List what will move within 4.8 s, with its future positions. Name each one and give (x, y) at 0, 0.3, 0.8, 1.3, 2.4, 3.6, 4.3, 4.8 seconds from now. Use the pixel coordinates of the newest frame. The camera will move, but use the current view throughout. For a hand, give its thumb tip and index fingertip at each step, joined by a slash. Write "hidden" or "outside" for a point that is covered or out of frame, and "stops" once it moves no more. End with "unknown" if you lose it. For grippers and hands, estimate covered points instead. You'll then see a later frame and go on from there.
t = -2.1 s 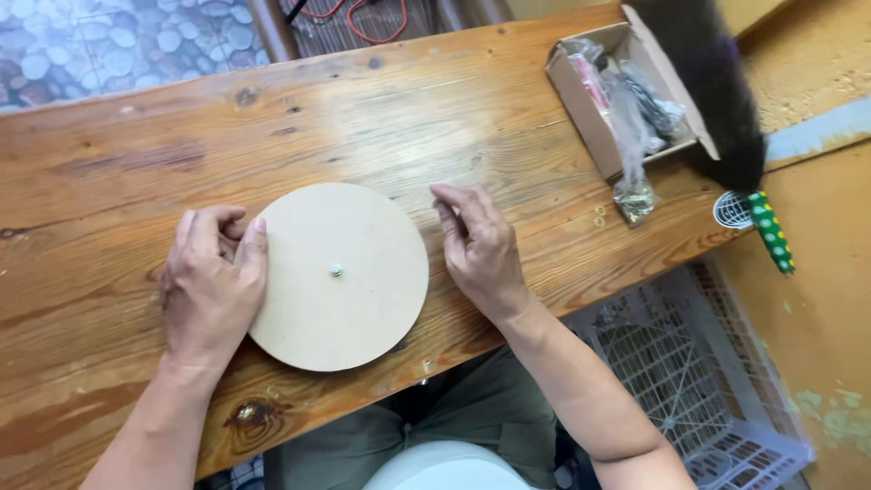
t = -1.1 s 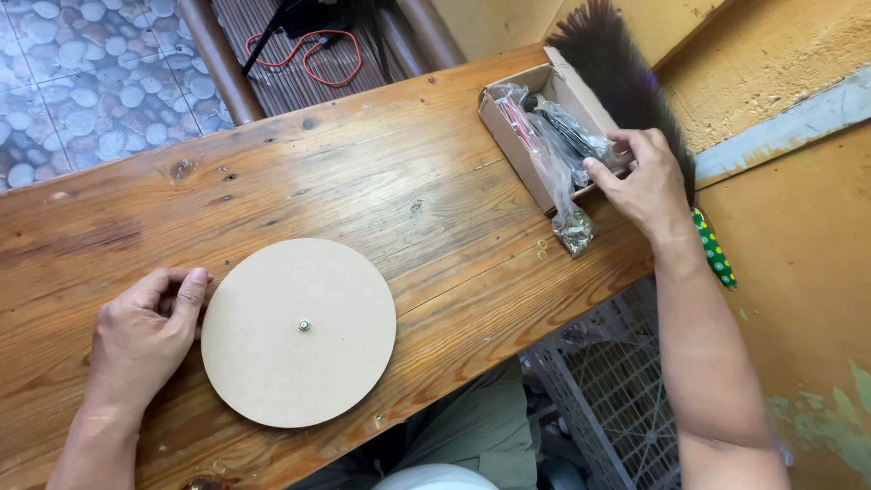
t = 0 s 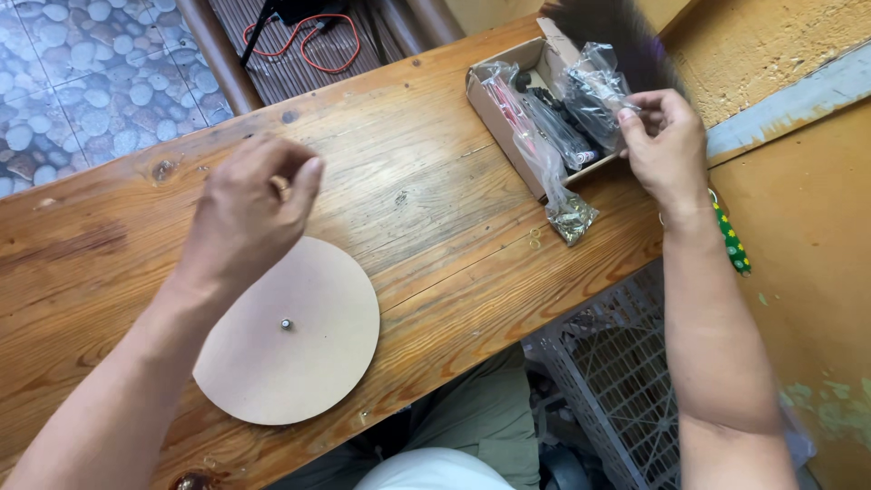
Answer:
clear bag of short black clock hands: (595, 93) (593, 89) (532, 121) (441, 191) (432, 205) (428, 215) (428, 217) (429, 232)
left hand: (320, 169)/(317, 177) (482, 139)/(478, 139) (537, 131)/(539, 105) (449, 187)/(440, 163) (440, 194)/(433, 176) (430, 183)/(433, 174) (433, 174)/(411, 157) (447, 183)/(450, 182)
right hand: (623, 111)/(626, 105) (626, 114)/(628, 101) (575, 145)/(580, 127) (487, 213)/(487, 190) (463, 191)/(470, 170) (475, 183)/(473, 168) (470, 185)/(472, 174) (459, 195)/(449, 181)

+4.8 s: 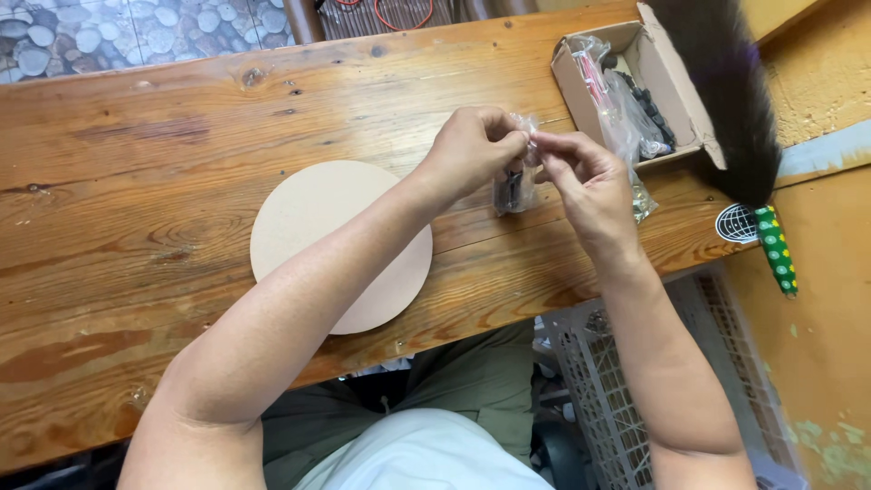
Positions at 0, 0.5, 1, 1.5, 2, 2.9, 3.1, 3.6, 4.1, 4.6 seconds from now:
clear bag of short black clock hands: (514, 174) (532, 172) (528, 158) (520, 157) (516, 157) (509, 165) (510, 163) (513, 162) (509, 155) (501, 147)
left hand: (527, 140)/(528, 141) (525, 140)/(517, 148) (525, 129)/(509, 103) (524, 138)/(525, 117) (523, 141)/(521, 116) (520, 150)/(517, 129) (523, 150)/(518, 128) (523, 147)/(517, 127) (509, 139)/(506, 122) (502, 128)/(496, 114)
right hand: (541, 151)/(534, 135) (554, 141)/(555, 138) (562, 149)/(551, 134) (549, 150)/(550, 135) (540, 161)/(544, 153) (528, 164)/(530, 154) (533, 156)/(541, 151) (554, 147)/(558, 144) (613, 135)/(611, 135) (579, 182)/(580, 185)

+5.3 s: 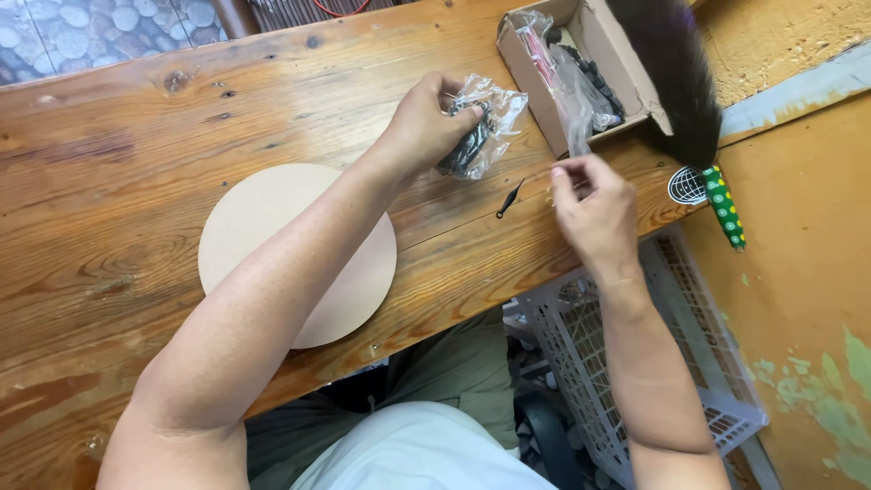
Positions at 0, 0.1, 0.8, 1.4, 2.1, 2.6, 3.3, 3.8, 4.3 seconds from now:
clear bag of short black clock hands: (479, 128) (484, 127) (507, 60) (554, 33) (610, 27) (594, 32) (560, 44) stops
clear bag of long black clock hands: (588, 87) (588, 87) (586, 84) (618, 65) (682, 45) (638, 51) (522, 107) (508, 126) (514, 131)
left hand: (480, 109)/(464, 91) (484, 107)/(465, 90) (502, 38)/(471, 21) (538, 6)/outside (580, 43)/outside (628, 40)/(626, 12) (510, 94)/(495, 80) (498, 110)/(497, 94) (503, 116)/(510, 97)
right hand: (555, 174)/(554, 173) (599, 144)/(600, 135) (591, 66)/(585, 68) (658, 40)/(651, 38) (737, 19)/(735, 19) (686, 14)/(675, 23) (561, 89)/(573, 94) (538, 114)/(527, 98) (507, 113)/(514, 102)

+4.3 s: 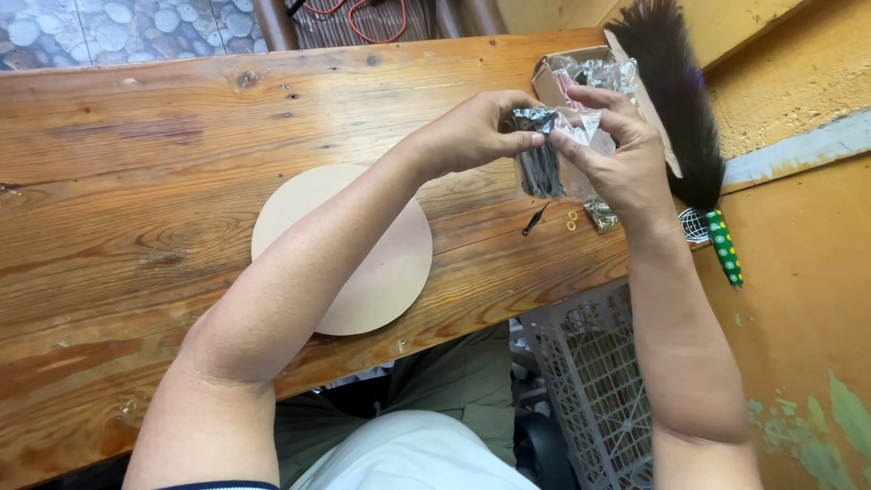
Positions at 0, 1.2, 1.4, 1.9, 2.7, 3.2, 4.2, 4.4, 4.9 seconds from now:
clear bag of long black clock hands: (555, 152) (529, 146) (505, 123) (526, 117) (687, 101) (656, 106) stops
clear bag of red and gold second hands: (566, 84) (566, 84) (566, 84) (566, 84) (566, 84) (590, 100) (626, 71) (629, 71) (580, 63)
long black minute hand: hidden (597, 126) (599, 174) (533, 224) (537, 230) stops
left hand: (542, 140)/(549, 124) (519, 137)/(522, 126) (498, 115)/(498, 106) (506, 112)/(503, 104) (572, 81)/(597, 65) (570, 78)/(580, 87) (624, 58)/(595, 42) (641, 55)/(625, 52) (573, 42)/(561, 59)
right hand: (552, 136)/(559, 127) (618, 105)/(616, 103) (612, 148)/(612, 149) (530, 205)/(539, 211) (700, 99)/(702, 97) (665, 115)/(695, 99) (634, 74)/(631, 72) (637, 50)/(635, 47) (629, 141)/(635, 132)

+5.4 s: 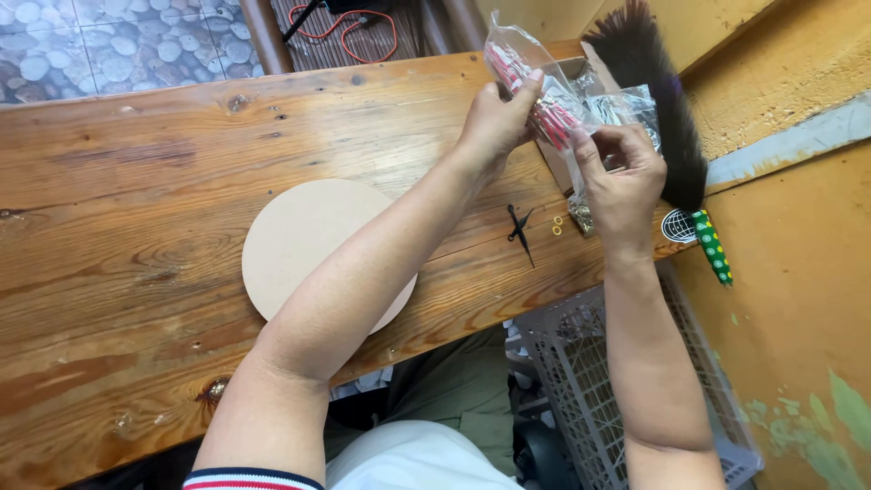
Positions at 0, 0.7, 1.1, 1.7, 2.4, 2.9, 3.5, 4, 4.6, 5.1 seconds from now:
clear bag of red and gold second hands: (539, 90) (533, 100) (532, 95) (545, 75) (579, 94) (589, 104) (567, 110) (548, 115) stops
long black minute hand: (521, 235) (521, 235) (521, 235) (521, 235) (521, 235) (521, 235) (521, 235) (521, 235) (521, 235) (502, 233)
thin gold second hand: hidden hidden (593, 133) (559, 203) (517, 211) stops
left hand: (539, 70)/(533, 87) (527, 72)/(525, 91) (517, 71)/(520, 88) (525, 45)/(530, 58) (556, 46)/(553, 58) (589, 72)/(594, 82) (436, 144)/(435, 150) (241, 223)/(225, 234) (239, 234)/(231, 241) (243, 241)/(235, 245)
right hand: (573, 132)/(582, 133) (588, 133)/(591, 137) (624, 134)/(622, 140) (602, 229)/(598, 229) (644, 139)/(657, 129) (610, 110)/(611, 115) (597, 131)/(602, 143) (516, 243)/(532, 240) (510, 242)/(521, 242) (508, 244)/(512, 236)

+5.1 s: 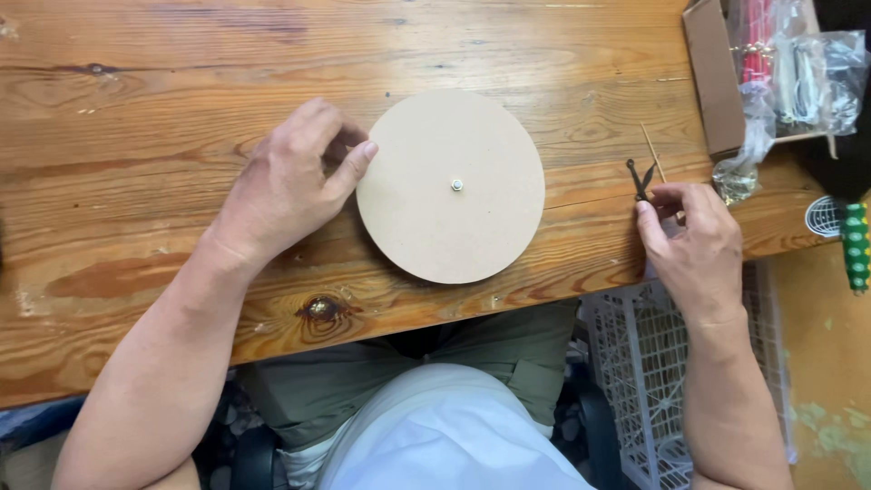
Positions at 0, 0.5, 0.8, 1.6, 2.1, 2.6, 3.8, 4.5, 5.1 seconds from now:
short black hour hand: (648, 177) (648, 177) (648, 177) (648, 177) (648, 177) (644, 174) (485, 185) (453, 185) (442, 188)
long black minute hand: (640, 188) (639, 190) (632, 193) (604, 201) stops
left hand: (368, 149)/(357, 152) (367, 148)/(360, 149) (365, 148)/(360, 148) (367, 152)/(358, 152) (368, 150)/(359, 151) (368, 150)/(356, 153) (467, 172)/(475, 167) (434, 192)/(437, 183) (428, 190)/(425, 184)
right hand: (645, 203)/(654, 194) (645, 217)/(652, 219) (647, 217)/(651, 221) (644, 219)/(645, 209) (637, 197)/(663, 197) (659, 190)/(671, 196) (504, 210)/(504, 198) (469, 188)/(459, 172) (470, 184)/(467, 176)

